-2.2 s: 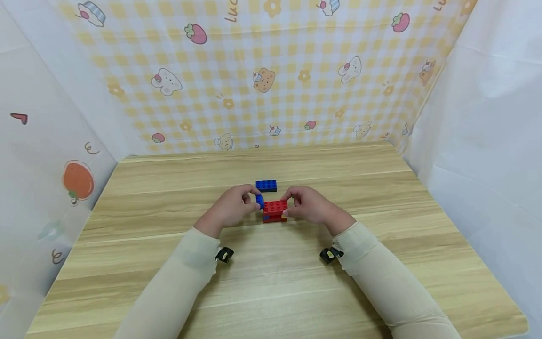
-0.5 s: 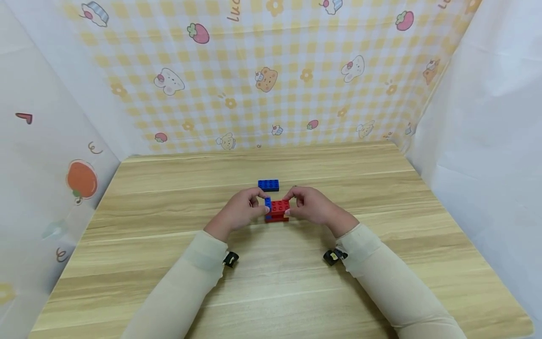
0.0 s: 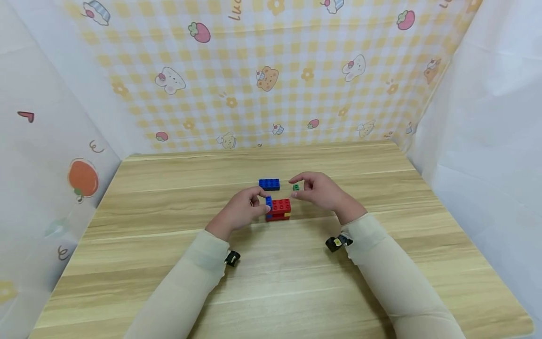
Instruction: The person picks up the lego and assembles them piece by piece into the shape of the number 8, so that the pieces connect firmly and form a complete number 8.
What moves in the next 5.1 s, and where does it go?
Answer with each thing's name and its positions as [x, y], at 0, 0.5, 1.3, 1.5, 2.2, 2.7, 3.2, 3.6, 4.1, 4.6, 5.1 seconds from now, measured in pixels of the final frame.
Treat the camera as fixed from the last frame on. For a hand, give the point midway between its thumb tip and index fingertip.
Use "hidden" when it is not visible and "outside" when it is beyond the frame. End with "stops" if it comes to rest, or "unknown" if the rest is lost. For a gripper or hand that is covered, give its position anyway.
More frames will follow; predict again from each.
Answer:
small green lego brick: [296, 187] [296, 187] [296, 189] [295, 189] [296, 189] [294, 190] [290, 193] [289, 198] stops
right hand: [288, 189] [294, 186] [292, 189] [293, 190] [293, 189] [290, 191] [287, 195] [285, 200] stops

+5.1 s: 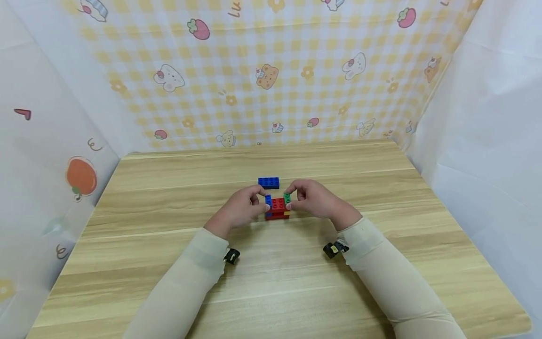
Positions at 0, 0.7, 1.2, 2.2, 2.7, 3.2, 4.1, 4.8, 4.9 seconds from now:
left hand: [267, 202] [265, 198] [259, 184] [259, 182] [257, 182] [257, 182] [260, 178] [264, 184] [265, 185]

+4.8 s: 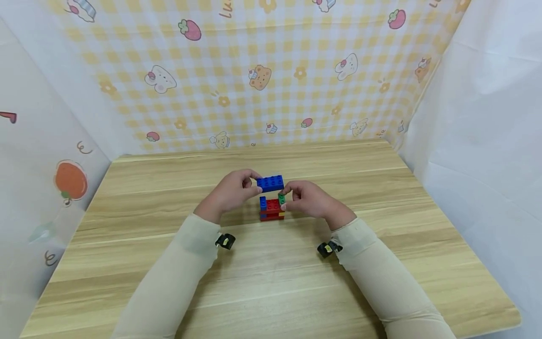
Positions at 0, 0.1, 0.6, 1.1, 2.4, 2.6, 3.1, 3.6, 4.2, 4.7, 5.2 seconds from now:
long blue lego brick: [270, 184] [270, 185] [270, 191] [272, 195] [273, 197] [272, 198] [272, 197] [272, 198] [271, 190] stops
left hand: [258, 185] [259, 186] [259, 193] [260, 197] [261, 199] [262, 199] [262, 199] [261, 199] [260, 190] stops
right hand: [278, 203] [279, 203] [278, 203] [278, 203] [278, 198] [278, 198] [279, 198] [279, 198] [277, 190] [276, 189] [276, 198]

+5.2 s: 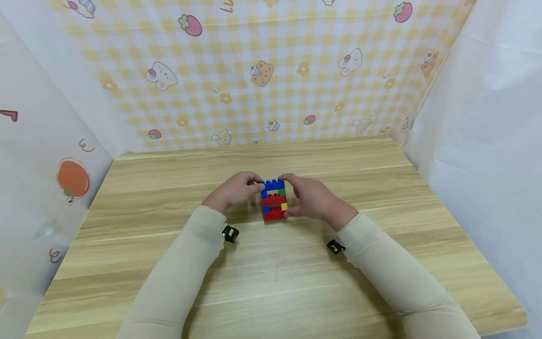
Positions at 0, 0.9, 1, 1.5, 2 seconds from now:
left hand: [261, 186] [259, 194] [259, 195] [259, 198] [259, 205]

